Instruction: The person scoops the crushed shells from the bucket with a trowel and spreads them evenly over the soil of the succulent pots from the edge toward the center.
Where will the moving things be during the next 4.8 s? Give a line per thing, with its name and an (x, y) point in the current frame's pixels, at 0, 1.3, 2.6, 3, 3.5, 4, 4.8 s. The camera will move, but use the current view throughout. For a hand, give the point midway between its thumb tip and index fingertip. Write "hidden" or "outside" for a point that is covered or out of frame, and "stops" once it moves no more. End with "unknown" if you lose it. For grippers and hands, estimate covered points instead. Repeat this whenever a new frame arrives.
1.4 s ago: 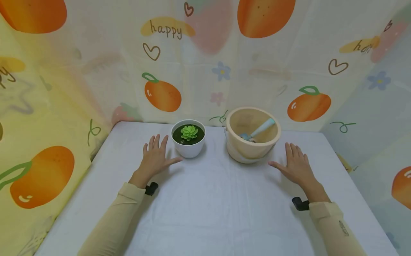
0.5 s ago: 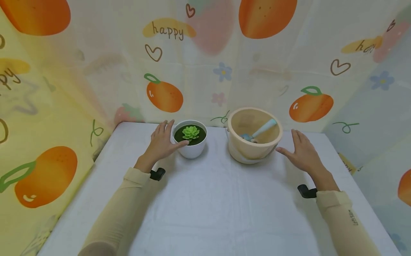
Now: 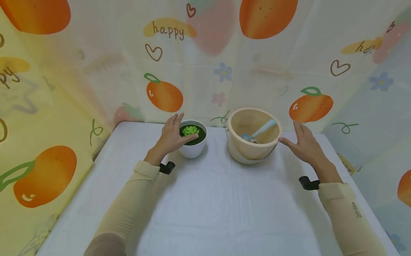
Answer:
light blue trowel: (259, 132) (259, 132) (260, 132) (260, 133) (256, 129) (252, 127) (257, 124)
left hand: (187, 125) (223, 123) (232, 128) stops
right hand: (282, 129) (267, 121) (266, 125) (268, 126) (260, 121) (248, 121) (251, 119)

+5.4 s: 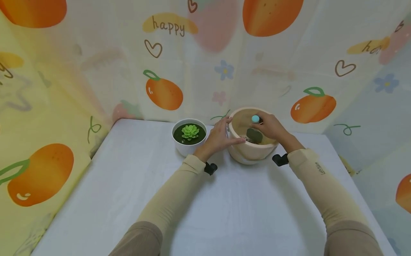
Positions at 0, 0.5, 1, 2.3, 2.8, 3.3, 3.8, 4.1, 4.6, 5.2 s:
right hand: (247, 124) (252, 125) (257, 122) (254, 119) (251, 120) (253, 118) (249, 120) (251, 119) (255, 117) (255, 117)

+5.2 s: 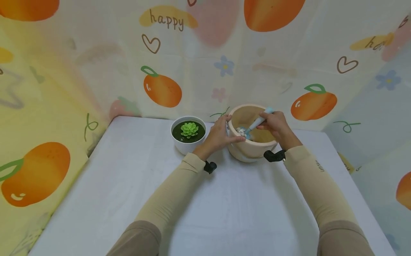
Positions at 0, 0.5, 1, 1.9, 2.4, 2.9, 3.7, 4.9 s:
light blue trowel: (256, 123) (259, 122) (263, 120) (269, 117) (269, 118) (269, 118) (269, 117) (261, 113)
right hand: (256, 115) (263, 110) (271, 109) (283, 105) (282, 106) (283, 106) (284, 104) (276, 101)

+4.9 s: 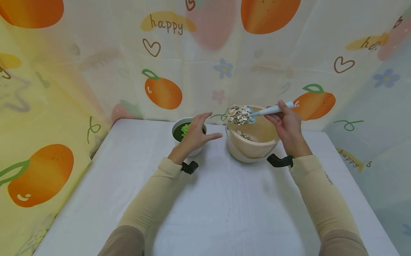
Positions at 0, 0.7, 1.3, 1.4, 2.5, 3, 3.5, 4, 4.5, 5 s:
light blue trowel: (259, 113) (247, 114) (234, 115) (231, 116) (214, 115) (207, 118) (204, 120) stops
left hand: (213, 124) (198, 125) (186, 128) (184, 128) (176, 130) stops
right hand: (274, 101) (261, 103) (248, 104) (245, 104) (227, 104) (220, 106) (216, 107) stops

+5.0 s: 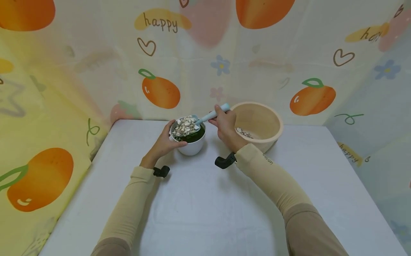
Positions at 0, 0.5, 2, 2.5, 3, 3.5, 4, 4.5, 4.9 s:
right hand: (212, 106) (209, 107) (203, 109) (204, 108) (205, 108) (209, 106) (204, 109) (200, 108) (200, 109)

